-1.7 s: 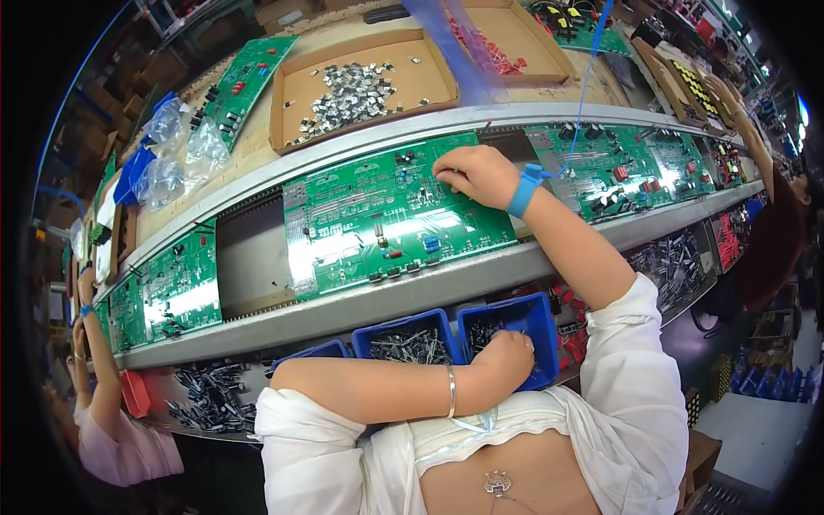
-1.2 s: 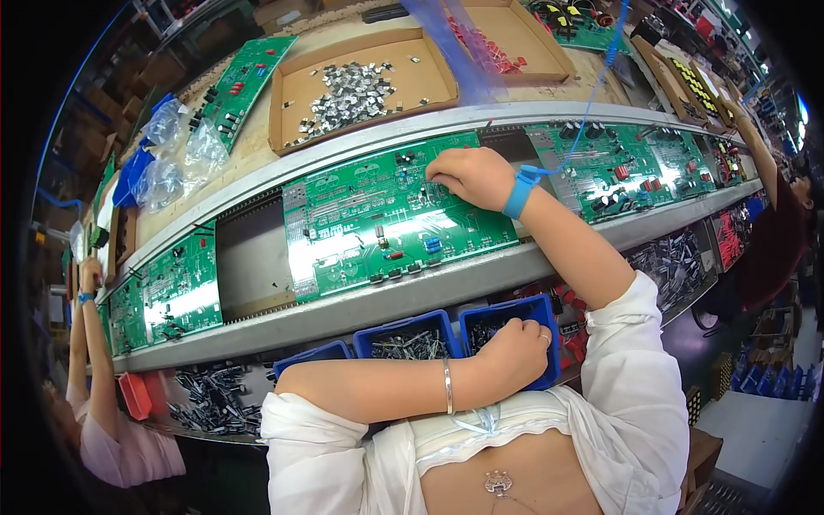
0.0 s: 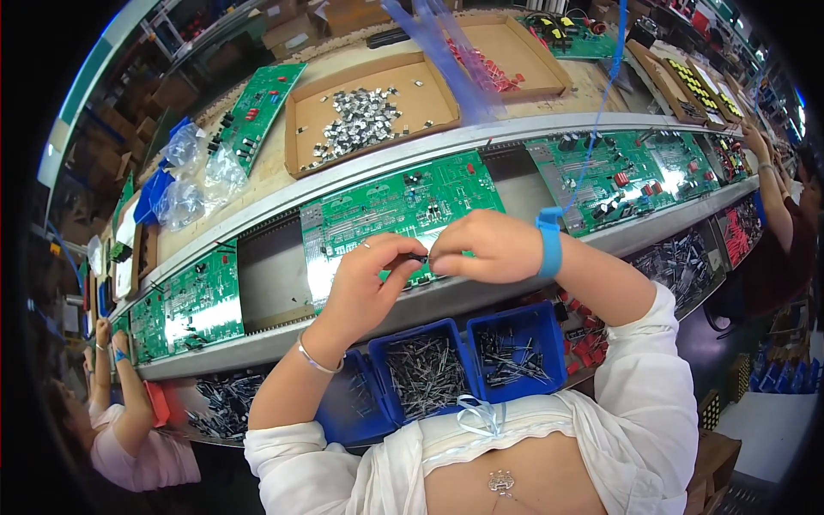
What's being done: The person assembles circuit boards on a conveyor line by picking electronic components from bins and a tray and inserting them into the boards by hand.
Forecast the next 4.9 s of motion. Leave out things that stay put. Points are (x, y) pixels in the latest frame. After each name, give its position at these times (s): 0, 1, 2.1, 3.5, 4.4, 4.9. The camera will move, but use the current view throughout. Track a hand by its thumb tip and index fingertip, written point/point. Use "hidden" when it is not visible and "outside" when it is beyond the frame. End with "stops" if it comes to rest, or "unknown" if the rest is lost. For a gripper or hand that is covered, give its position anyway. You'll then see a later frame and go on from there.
red film capacitor: hidden hidden hidden (503, 222) (485, 229) (485, 233)
small black capacitor: (421, 257) (405, 187) (423, 194) (412, 198) stops
left hand: (416, 265)/(422, 250) (402, 189)/(407, 181) (418, 199)/(419, 196) (590, 360)/(597, 343) (578, 371)/(587, 361) (413, 252)/(414, 233)
right hand: (440, 268)/(438, 270) (580, 316)/(573, 298) (596, 328)/(594, 312) (508, 239)/(500, 223) (488, 244)/(483, 230) (496, 248)/(485, 228)

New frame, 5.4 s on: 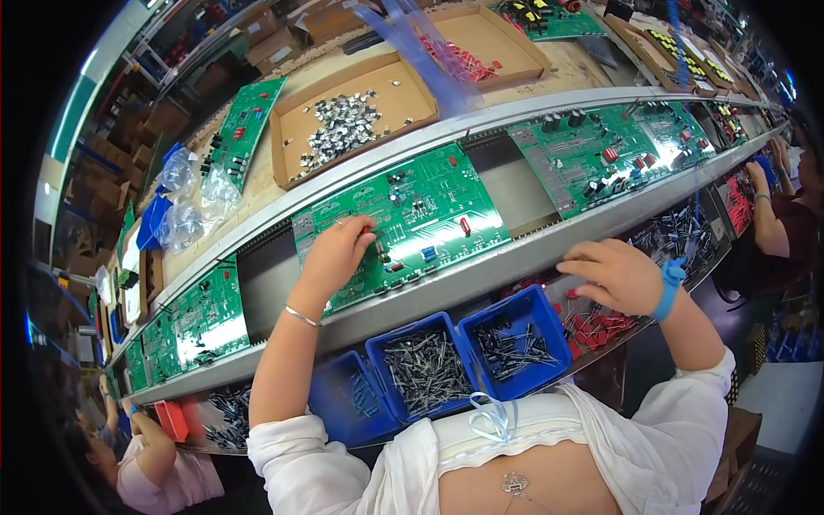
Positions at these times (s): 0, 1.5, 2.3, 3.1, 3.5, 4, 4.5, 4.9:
red film capacitor: (368, 229) (384, 240) stops
red film capacitor: hidden (453, 208) (436, 222) (434, 232) (440, 224) (442, 228) stops
red film capacitor: hidden hidden hidden hidden (366, 238) (375, 224) stops
left hand: (372, 237)/(372, 227) (574, 320)/(574, 314) (579, 338)/(581, 326) (509, 376)/(526, 352) (368, 247)/(369, 225) (382, 228)/(379, 215) stops
right hand: (583, 296)/(565, 271) (459, 212)/(443, 206) (435, 237)/(433, 224) (432, 247)/(430, 229) (439, 239)/(439, 221) (463, 255)/(440, 234) (592, 295)/(580, 274) (584, 316)/(573, 292)

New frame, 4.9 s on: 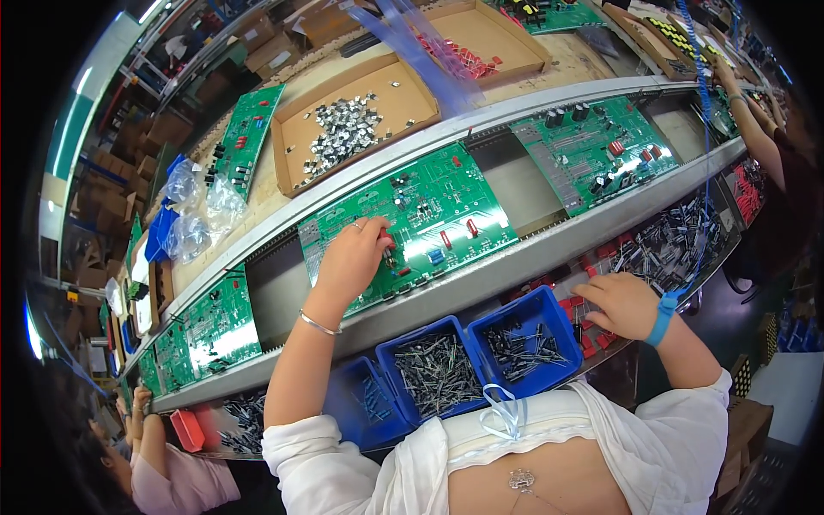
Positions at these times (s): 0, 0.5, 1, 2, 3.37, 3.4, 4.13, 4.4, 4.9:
red film capacitor: (384, 233) (388, 235) (400, 234) (414, 228) stops
red film capacitor: hidden hidden hidden (391, 231) (377, 256) (376, 255) (425, 221) stops
left hand: (386, 241)/(385, 227) (391, 242)/(387, 228) (401, 245)/(397, 228) (329, 374)/(328, 362) (301, 349)/(283, 330) (304, 349)/(288, 332) (341, 317)/(330, 309) (271, 171)/(271, 173) (285, 175)/(286, 174)
right hand: (591, 320)/(580, 296) (587, 324)/(580, 306) (598, 317)/(595, 304) (395, 244)/(388, 234) (383, 267)/(379, 254) (382, 267)/(378, 253) (363, 128)/(362, 120) (353, 134)/(357, 130) (371, 162)/(364, 157)

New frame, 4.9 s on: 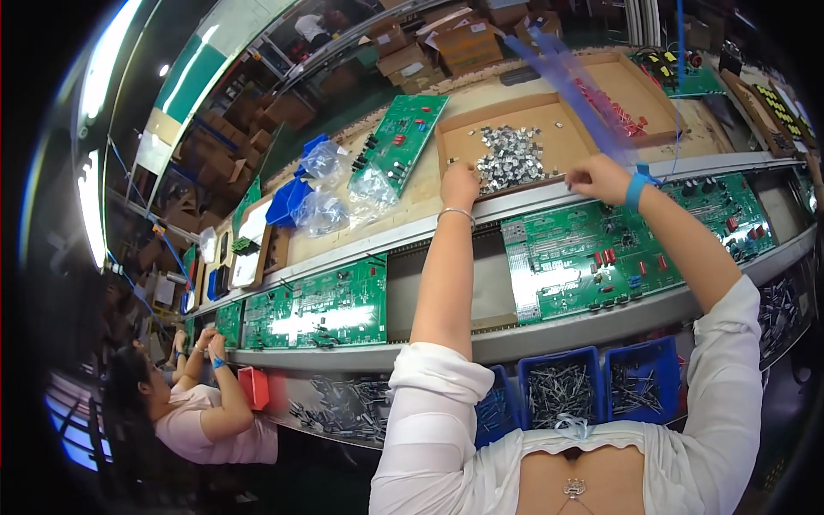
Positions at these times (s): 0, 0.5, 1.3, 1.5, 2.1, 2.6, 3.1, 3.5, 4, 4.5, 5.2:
silver metal connector: (569, 184) (589, 181) (583, 186) (585, 189) hidden hidden hidden hidden hidden hidden hidden
silver metal connector: hidden (485, 161) (528, 191) (533, 192) (524, 198) (522, 200) (510, 211) (516, 201) (521, 200) (522, 199) hidden
silver metal connector: hidden hidden hidden hidden hidden hidden hidden hidden (563, 159) (577, 170) (585, 188)
left hand: (474, 173)/(474, 173) (488, 160)/(486, 156) (528, 192)/(530, 187) (532, 194)/(533, 189) (518, 197)/(520, 193) (520, 200)/(521, 198) (508, 213)/(510, 211) (515, 201)/(516, 199) (519, 200)/(520, 196) (520, 200)/(520, 196) (508, 175)/(510, 172)
right hand: (575, 188)/(569, 182) (596, 183)/(589, 178) (589, 185)/(585, 184) (590, 190)/(587, 190) (579, 173)/(567, 161) (559, 160)/(559, 159) (554, 174)/(559, 174) (559, 159)/(562, 157) (567, 157)/(558, 158) (579, 166)/(570, 172) (584, 196)/(584, 194)

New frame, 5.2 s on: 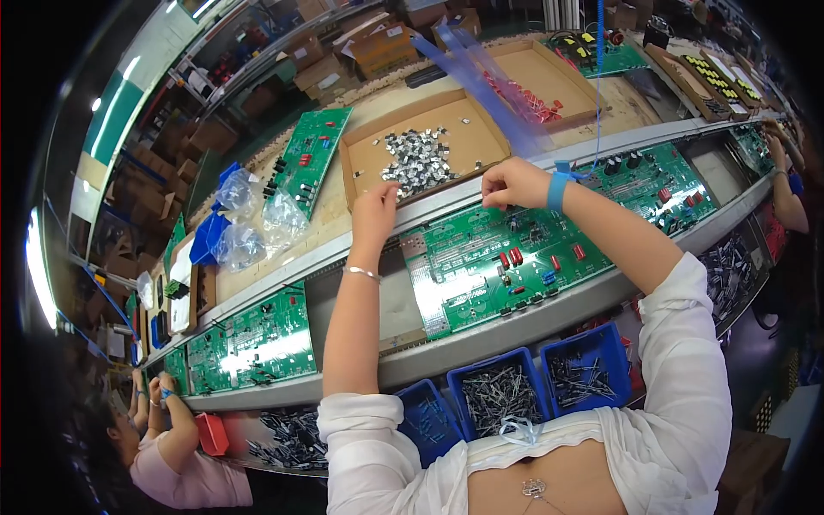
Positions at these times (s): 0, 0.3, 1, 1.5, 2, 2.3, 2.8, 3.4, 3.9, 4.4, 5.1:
silver metal connector: hidden hidden (396, 174) (439, 182) (422, 199) (423, 208) (427, 212) (433, 216) hidden hidden hidden
silver metal connector: hidden hidden hidden hidden hidden (459, 167) (481, 205) (483, 212) (466, 203) (461, 204) (459, 207)
silver metal connector: hidden hidden hidden hidden hidden hidden hidden hidden hidden (393, 173) (411, 194)
left hand: (401, 192)/(405, 188) (403, 185)/(401, 181) (391, 177)/(398, 172) (434, 183)/(434, 174) (418, 212)/(420, 191) (422, 214)/(421, 195) (427, 218)/(425, 210) (434, 219)/(431, 214) (394, 187)/(395, 177) (396, 179)/(394, 170) (411, 197)/(412, 191)
right hand: (486, 203)/(487, 200) (479, 192)/(480, 189) (478, 194)/(478, 191) (480, 154)/(479, 150) (458, 180)/(460, 175) (461, 174)/(470, 168) (481, 212)/(486, 207) (486, 222)/(489, 216) (474, 203)/(467, 204) (467, 201)/(463, 202) (465, 205)/(460, 207)

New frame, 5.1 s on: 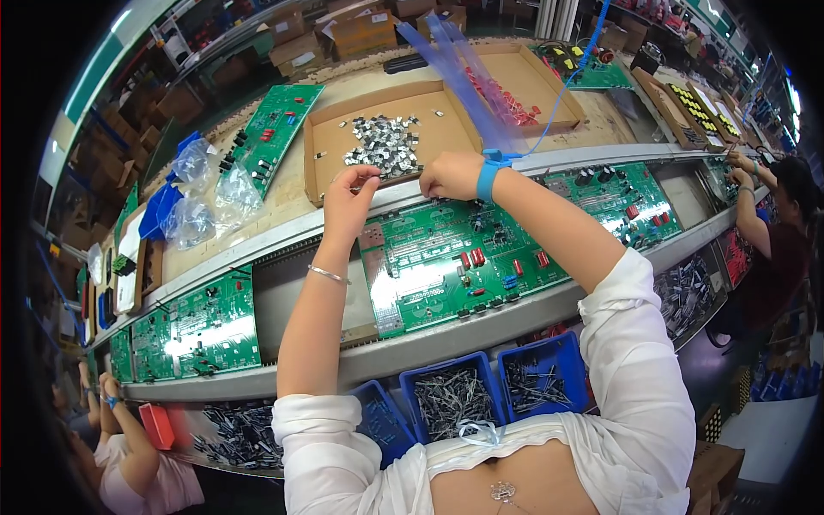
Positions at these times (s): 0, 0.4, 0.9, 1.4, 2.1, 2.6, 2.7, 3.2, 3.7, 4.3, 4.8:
silver metal connector: (376, 176) (387, 179) (405, 197) (410, 201) hidden hidden hidden hidden hidden hidden hidden
silver metal connector: hidden hidden hidden (416, 145) (425, 193) (424, 191) (424, 192) hidden hidden hidden hidden
silver metal connector: hidden hidden hidden hidden hidden (394, 170) (397, 173) (400, 180) (413, 197) hidden hidden
left hand: (376, 179)/(377, 173) (384, 182)/(388, 176) (401, 197)/(404, 193) (405, 199)/(407, 196) (374, 166)/(379, 159) (389, 173)/(390, 166) (393, 175)/(395, 169) (395, 179)/(399, 173) (410, 198)/(412, 192) (394, 188)/(399, 182) (356, 179)/(355, 178)
right hand: (433, 194)/(427, 195) (431, 198)/(425, 197) (411, 166)/(413, 159) (419, 151)/(414, 149) (426, 193)/(426, 191) (427, 193)/(428, 189) (426, 193)/(430, 190) (410, 173)/(408, 171) (400, 162)/(398, 156) (431, 146)/(426, 144) (449, 300)/(434, 292)

